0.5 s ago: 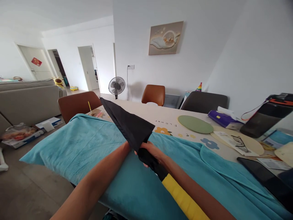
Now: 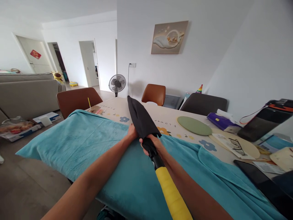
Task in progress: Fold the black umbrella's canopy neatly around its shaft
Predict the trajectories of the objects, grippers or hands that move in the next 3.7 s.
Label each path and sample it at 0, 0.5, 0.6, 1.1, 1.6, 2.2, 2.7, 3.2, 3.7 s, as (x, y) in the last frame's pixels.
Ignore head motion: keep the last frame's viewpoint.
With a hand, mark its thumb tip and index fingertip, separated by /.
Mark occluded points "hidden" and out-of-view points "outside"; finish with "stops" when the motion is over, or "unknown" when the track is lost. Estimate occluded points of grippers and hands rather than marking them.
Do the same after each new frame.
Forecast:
black umbrella with yellow handle: (146, 137) (144, 138) (143, 140) (145, 141) (143, 147) (142, 142) stops
left hand: (141, 122)/(141, 121) (141, 120)/(146, 123) (142, 121)/(146, 124) (144, 123)/(144, 126) (160, 146)/(165, 138) (154, 119)/(155, 123) (120, 124)/(124, 123) (122, 122)/(122, 123) (118, 133)/(118, 136)
right hand: (144, 134)/(142, 138) (141, 137)/(139, 142) (141, 137)/(138, 141) (142, 141)/(141, 143) (141, 139)/(139, 139) (139, 140)/(138, 144) (140, 139)/(138, 143) stops

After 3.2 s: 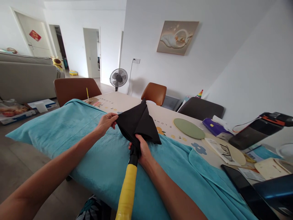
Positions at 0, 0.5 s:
left hand: (119, 116)/(119, 117) (114, 127)/(114, 129)

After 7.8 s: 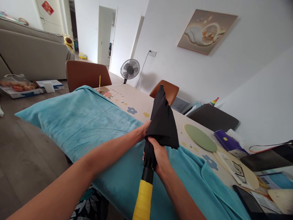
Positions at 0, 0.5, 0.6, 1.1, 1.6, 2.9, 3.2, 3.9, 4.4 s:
black umbrella with yellow handle: (153, 139) (153, 138) (154, 139) (155, 140) (154, 142) (163, 138) (161, 138) (156, 141) (159, 141)
right hand: (148, 137)/(149, 141) (149, 138)/(146, 140) (148, 139)/(147, 141) (150, 139)/(150, 141) (151, 138)/(150, 141) (162, 132)/(160, 136) (161, 133)/(154, 136) (156, 137)/(156, 141) (160, 134)/(157, 139)

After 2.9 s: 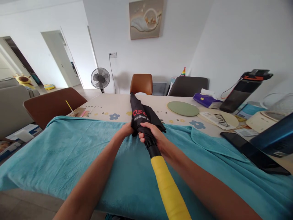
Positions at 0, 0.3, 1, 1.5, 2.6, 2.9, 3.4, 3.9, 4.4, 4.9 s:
black umbrella with yellow handle: (144, 128) (142, 130) (144, 133) (145, 133) (146, 129) (145, 130) (141, 132) (139, 135) stops
right hand: (141, 124)/(140, 128) (140, 125)/(136, 131) (140, 130)/(142, 134) (142, 125)/(142, 132) (144, 123)/(142, 128) (143, 123)/(140, 130) (140, 126)/(139, 131) (136, 131)/(134, 134) (137, 131)/(136, 136) (138, 131)/(138, 135)

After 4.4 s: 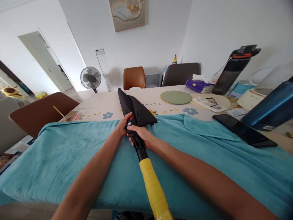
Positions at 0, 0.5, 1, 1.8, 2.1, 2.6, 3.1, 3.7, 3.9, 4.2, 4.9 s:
left hand: (132, 113)/(137, 117) (127, 112)/(128, 117) (152, 116)/(157, 116) (145, 108)/(148, 110) (119, 110)/(124, 109) (118, 127)/(122, 128) (116, 126)/(118, 128) (123, 128)/(121, 127) (125, 131)/(123, 129) (125, 128)/(128, 126) (124, 133)/(127, 132)
right hand: (128, 127)/(128, 132) (130, 126)/(131, 130) (131, 128)/(131, 129) (129, 129)/(131, 131) (128, 128)/(131, 132) (131, 125)/(131, 131) (133, 122)/(132, 131) stops

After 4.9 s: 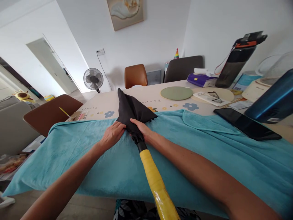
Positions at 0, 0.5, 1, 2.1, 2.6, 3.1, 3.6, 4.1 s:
left hand: (123, 129)/(126, 129) (120, 125)/(125, 124) (131, 112)/(130, 111) (128, 112)/(134, 121) (137, 111)/(144, 108) (143, 113)/(148, 117) (129, 111)/(135, 109) (110, 117)/(117, 113)
right hand: (131, 120)/(130, 126) (130, 120)/(129, 127) (131, 118)/(128, 126) (127, 121)/(125, 127) (127, 126)/(128, 127) stops

